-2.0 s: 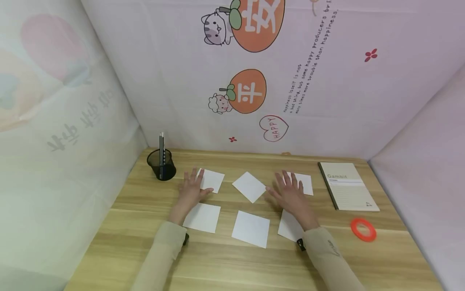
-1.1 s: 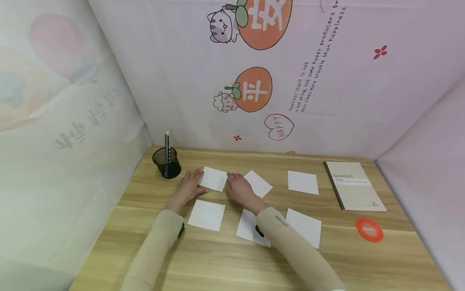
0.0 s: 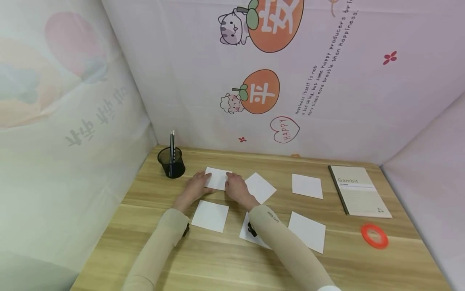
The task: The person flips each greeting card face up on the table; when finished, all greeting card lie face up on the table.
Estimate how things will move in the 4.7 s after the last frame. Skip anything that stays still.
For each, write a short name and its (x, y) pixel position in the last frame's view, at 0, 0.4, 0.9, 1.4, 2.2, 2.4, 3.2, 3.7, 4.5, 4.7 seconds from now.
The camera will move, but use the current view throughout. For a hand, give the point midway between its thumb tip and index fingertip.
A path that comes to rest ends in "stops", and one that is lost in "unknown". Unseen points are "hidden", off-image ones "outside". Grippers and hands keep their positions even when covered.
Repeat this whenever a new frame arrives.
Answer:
peach greeting card with Chinese text: (217, 179) (218, 176) (217, 177) (217, 176) (218, 175) (218, 174) (218, 170) stops
left hand: (216, 182) (216, 181) (214, 180) (213, 177) (213, 173) (212, 172) (208, 166) (209, 168) stops

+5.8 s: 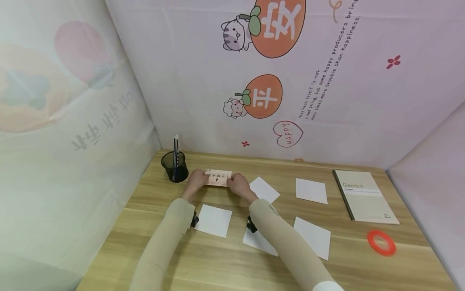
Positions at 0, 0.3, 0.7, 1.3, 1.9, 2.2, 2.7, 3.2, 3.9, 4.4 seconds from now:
left hand: (209, 178) (208, 179) (212, 177) (246, 191) (261, 195) (262, 195) (263, 196) (262, 195) (259, 191) (255, 184)
right hand: (234, 183) (236, 182) (247, 173) (265, 176) (273, 183) (274, 186) (274, 186) (278, 183) (277, 191) (275, 183)

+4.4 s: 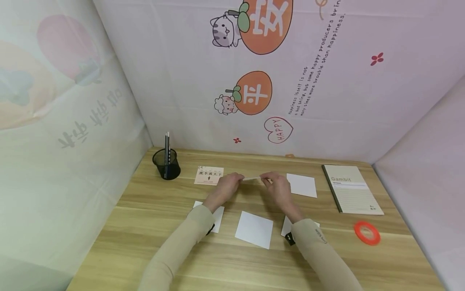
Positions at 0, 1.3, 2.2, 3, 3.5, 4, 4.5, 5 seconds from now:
white greeting card with colorful cake picture: (251, 179) (249, 170) (254, 169) (253, 175) stops
left hand: (247, 180) (239, 168) (245, 171) (245, 181) (246, 181) (245, 177) (259, 177) (284, 184)
right hand: (266, 179) (267, 174) (272, 171) (267, 180) (268, 183) (271, 180) (296, 177) (316, 183)

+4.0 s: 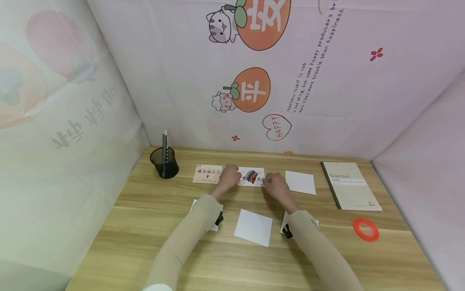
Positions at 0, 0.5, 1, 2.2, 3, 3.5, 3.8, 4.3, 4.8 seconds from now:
left hand: (244, 175) (258, 175) (283, 182) (294, 191) (293, 190) (294, 190) (291, 189) (289, 180) (290, 174)
right hand: (270, 178) (295, 175) (315, 180) (312, 181) (316, 177) stops

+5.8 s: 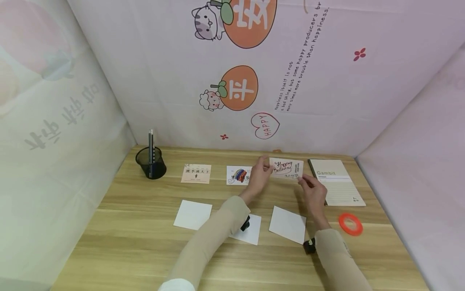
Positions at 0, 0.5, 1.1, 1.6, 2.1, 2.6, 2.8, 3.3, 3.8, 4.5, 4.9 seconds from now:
left hand: (275, 161) (277, 169) (276, 177) (274, 179) (275, 179) (279, 176) (280, 184) (286, 216) (288, 228) stops
right hand: (305, 176) (305, 174) (304, 177) (301, 178) (302, 179) (306, 178) (305, 180) (305, 191) (304, 204) (304, 217) (306, 218)

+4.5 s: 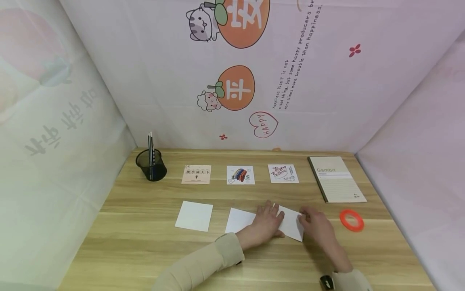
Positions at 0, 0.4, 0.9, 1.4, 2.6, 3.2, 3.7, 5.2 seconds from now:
dark floral greeting card: (290, 223) (291, 224) (293, 224) (293, 219) (291, 202) (292, 198) (294, 197) (291, 202)
left hand: (288, 225) (289, 225) (291, 228) (289, 227) (281, 201) (281, 194) (281, 193) (283, 200)
right hand: (304, 215) (307, 216) (308, 215) (313, 212) (312, 202) (312, 202) (313, 203) (310, 206)

